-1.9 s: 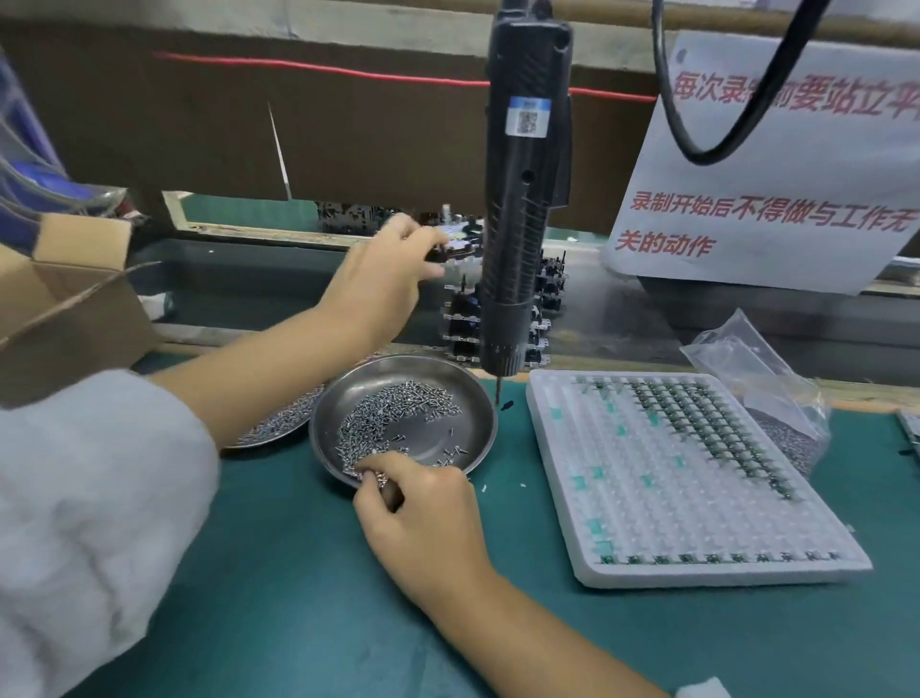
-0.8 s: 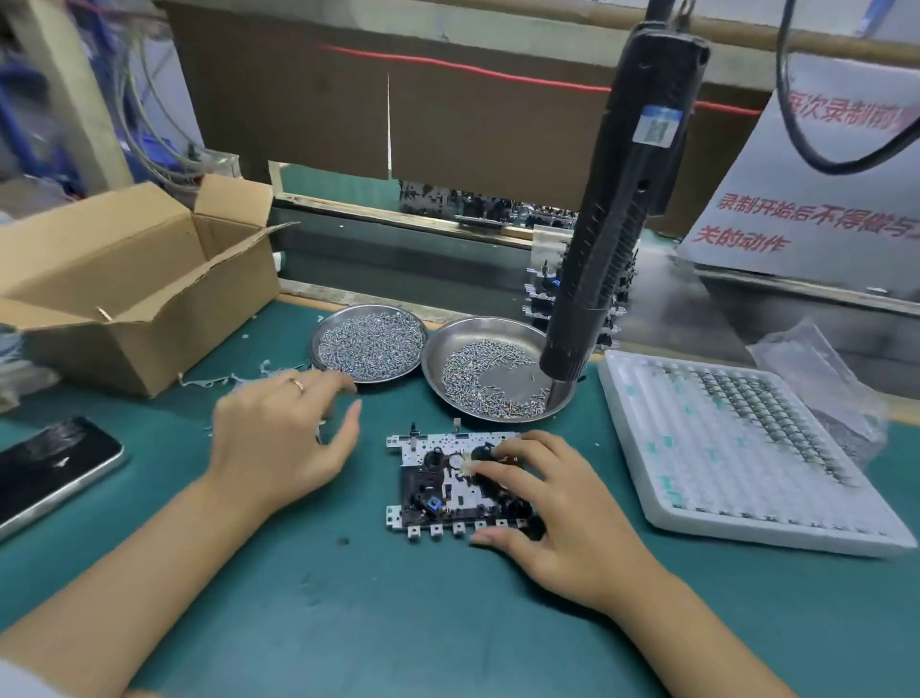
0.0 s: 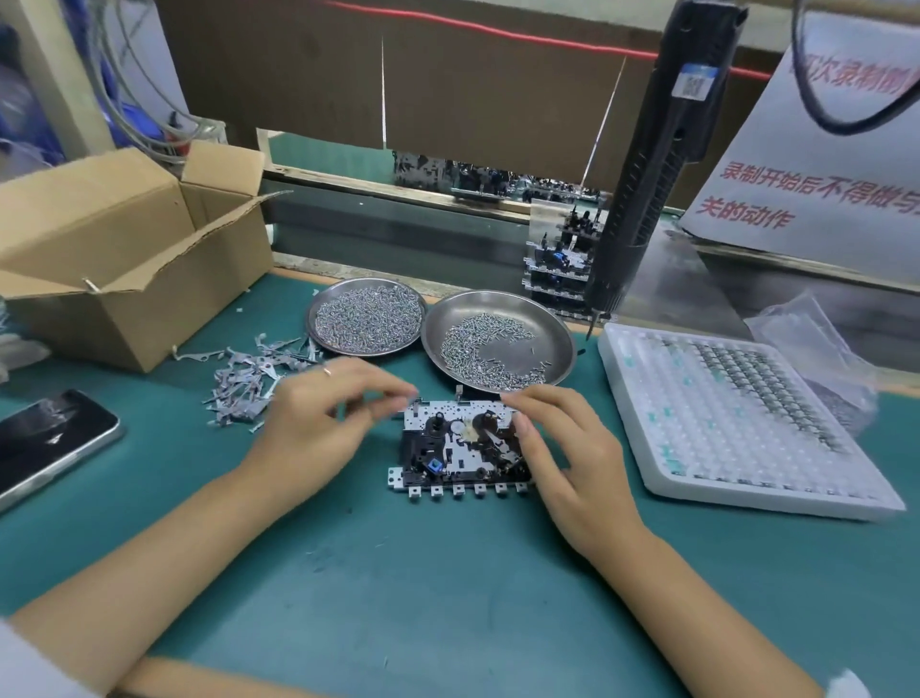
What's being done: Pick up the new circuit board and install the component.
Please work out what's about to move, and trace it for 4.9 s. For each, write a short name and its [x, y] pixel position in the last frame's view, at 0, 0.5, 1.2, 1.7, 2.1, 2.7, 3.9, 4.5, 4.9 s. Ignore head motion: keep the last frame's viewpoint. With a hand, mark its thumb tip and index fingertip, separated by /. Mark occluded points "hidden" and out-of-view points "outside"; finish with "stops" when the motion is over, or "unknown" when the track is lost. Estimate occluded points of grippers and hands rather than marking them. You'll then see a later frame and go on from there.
small flat metal lever: [410, 402] [478, 444] [469, 461] stops
left hand: [405, 394]/[418, 388] [464, 443]/[470, 439] [453, 467]/[474, 441] [454, 463]/[472, 444] [454, 456]/[466, 440] [457, 461]/[469, 436] [370, 328]/[372, 327] [377, 322]/[384, 307] [511, 401]/[514, 376]
right hand: [522, 415]/[504, 397] [495, 435]/[485, 422] [498, 452]/[477, 441] [499, 453]/[476, 443] [500, 455]/[477, 441] [496, 451]/[472, 437] [496, 449]/[472, 441] [496, 448]/[473, 439] [502, 423]/[505, 410]

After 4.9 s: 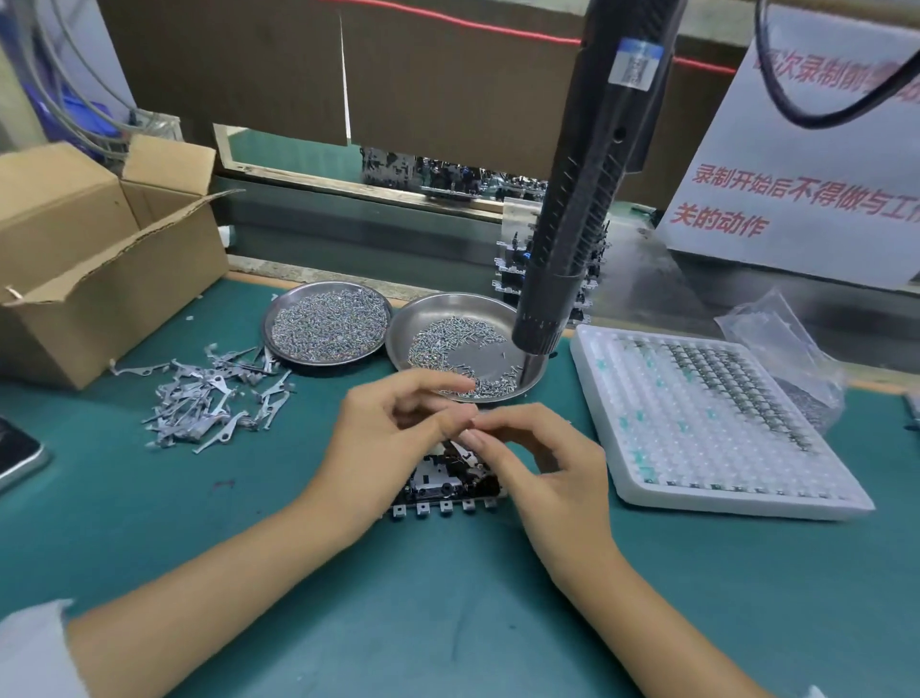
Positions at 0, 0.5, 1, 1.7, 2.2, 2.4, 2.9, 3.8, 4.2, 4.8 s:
left hand: [474, 413]/[478, 385] [480, 414]/[488, 382] [470, 416]/[507, 389] [324, 341]/[337, 319] [476, 438]/[480, 406] [468, 434]/[476, 425] [429, 391]/[430, 383] [445, 404]/[440, 367] [452, 410]/[440, 368] [446, 412]/[439, 374]
right hand: [466, 436]/[469, 422] [480, 426]/[476, 406] [480, 429]/[471, 431] [473, 428]/[468, 426] [471, 427]/[466, 435] [471, 434]/[461, 447] [467, 380]/[465, 332] [470, 392]/[488, 372] [461, 404]/[470, 381] [457, 401]/[467, 364]

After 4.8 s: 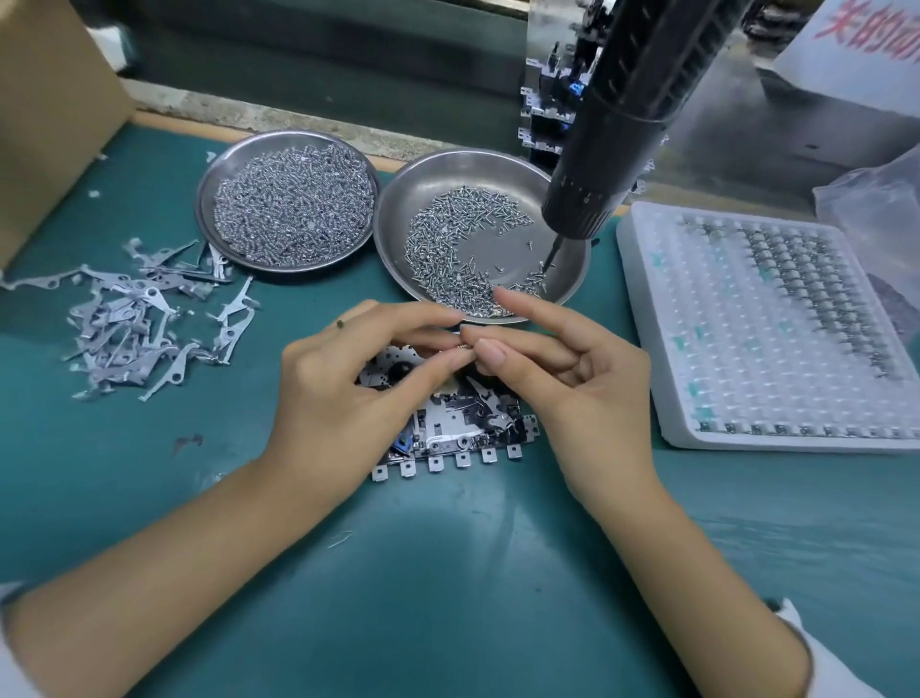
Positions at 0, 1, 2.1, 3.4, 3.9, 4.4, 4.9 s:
small silver and green tape head component: hidden [879, 355] [491, 332] [476, 354] [459, 399] [436, 432] [437, 440]
left hand: [463, 353]/[453, 304] [449, 326]/[462, 309] [461, 342]/[467, 303] [477, 360]/[478, 300] [466, 403]/[475, 327] [421, 376]/[433, 358] [435, 447]/[453, 386]
right hand: [480, 345]/[493, 290] outside/[860, 354] [487, 361]/[486, 315] [479, 367]/[471, 331] [467, 401]/[459, 380] [441, 436]/[437, 424] [449, 438]/[439, 417]

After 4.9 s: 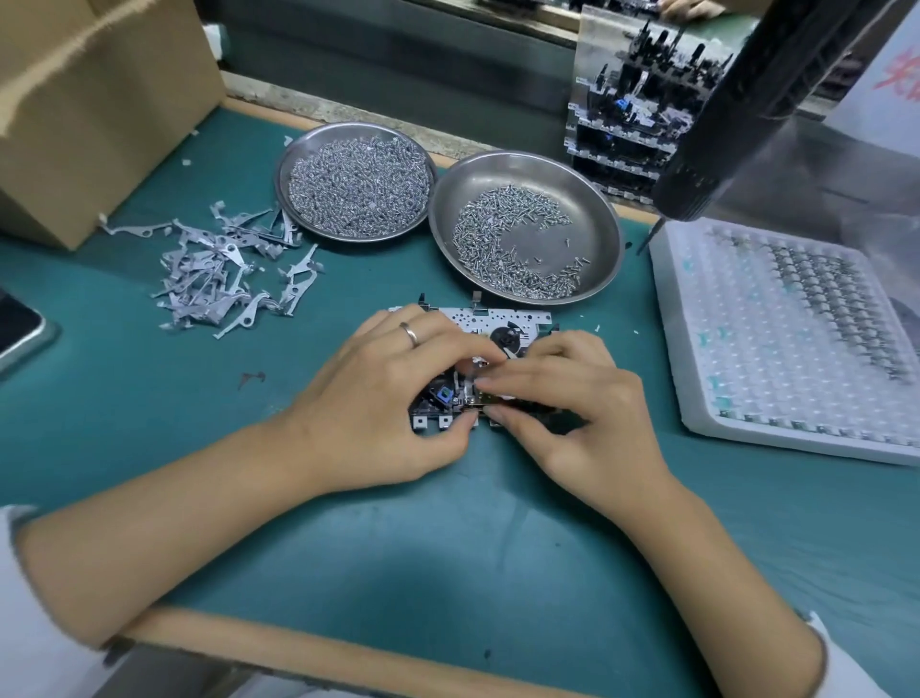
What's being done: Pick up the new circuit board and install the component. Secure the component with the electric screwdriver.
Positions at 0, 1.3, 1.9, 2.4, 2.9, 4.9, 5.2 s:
black electric screwdriver: [769, 79] outside [772, 106] [746, 125] [721, 142] stops
left hand: [474, 402]/[493, 352] [493, 406]/[507, 376] [486, 409]/[496, 379] [483, 404]/[487, 381] [487, 408]/[483, 392] [484, 406]/[496, 377] [484, 409]/[498, 377]
right hand: [485, 401]/[478, 378] outside [634, 134]/[659, 134] unknown

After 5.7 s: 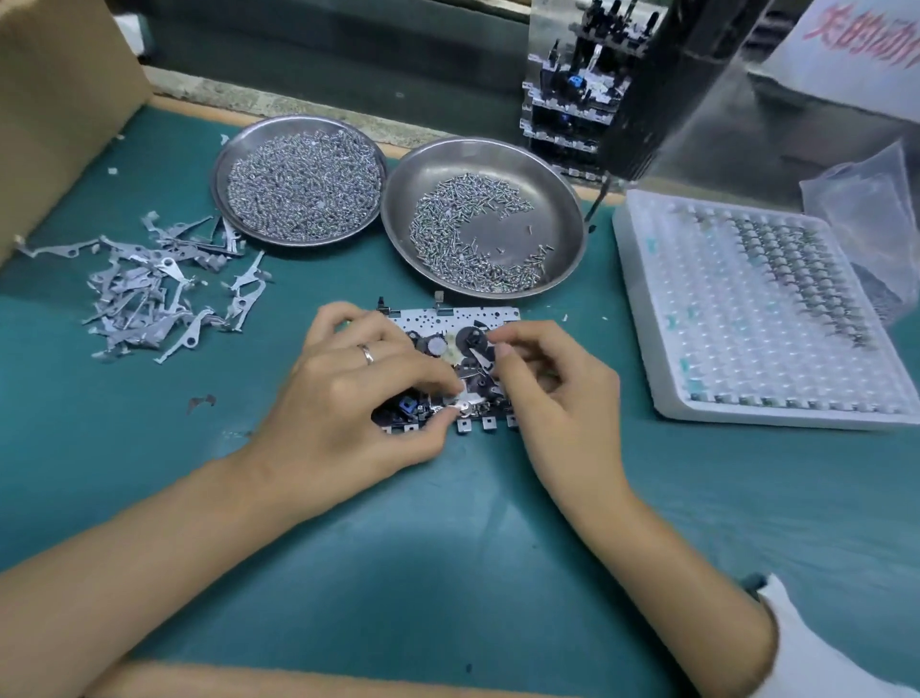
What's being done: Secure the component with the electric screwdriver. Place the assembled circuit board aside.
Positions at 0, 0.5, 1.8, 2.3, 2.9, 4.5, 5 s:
black and silver circuit board assembly: [448, 368] [448, 368] [448, 368] [448, 368] [445, 371] outside hidden
black and silver circuit board assembly: [572, 89] [572, 89] [572, 89] [572, 89] [572, 89] [572, 89] [556, 77]
left hand: [453, 396]/[450, 384] [449, 392]/[401, 409] [444, 406]/[426, 389] [451, 403]/[422, 383] [352, 267]/[380, 279] [428, 312]/[422, 308] [572, 67]/[579, 32]
right hand: [497, 348]/[481, 342] [496, 353]/[476, 347] [477, 367]/[466, 358] [482, 360]/[471, 354] [364, 409]/[381, 338] [495, 336]/[470, 310] [476, 306]/[449, 285]

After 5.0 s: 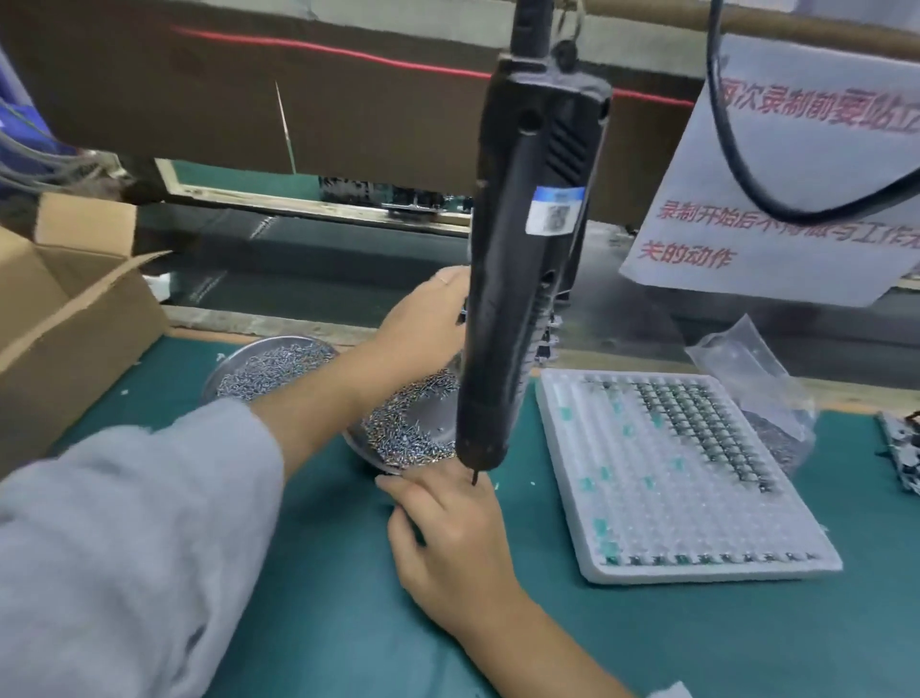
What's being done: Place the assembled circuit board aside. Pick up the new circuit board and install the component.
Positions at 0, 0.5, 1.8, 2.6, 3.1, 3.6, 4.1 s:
black and silver circuit board assembly: [467, 299] [484, 269] [378, 553] [368, 570] stops
small flat metal lever: hidden hidden [176, 512] [388, 514] [396, 545] [378, 570] [379, 574]
left hand: [467, 304]/[473, 278] [471, 289]/[476, 266] [149, 541]/[157, 505] [385, 509]/[399, 490] [384, 540]/[394, 529] [376, 566]/[389, 551] [380, 581]/[387, 553]
right hand: [405, 491]/[384, 473] [433, 470]/[409, 461] [370, 607]/[385, 548] [400, 522]/[389, 504] [416, 543]/[406, 532] [388, 582]/[381, 560] [402, 580]/[392, 567]

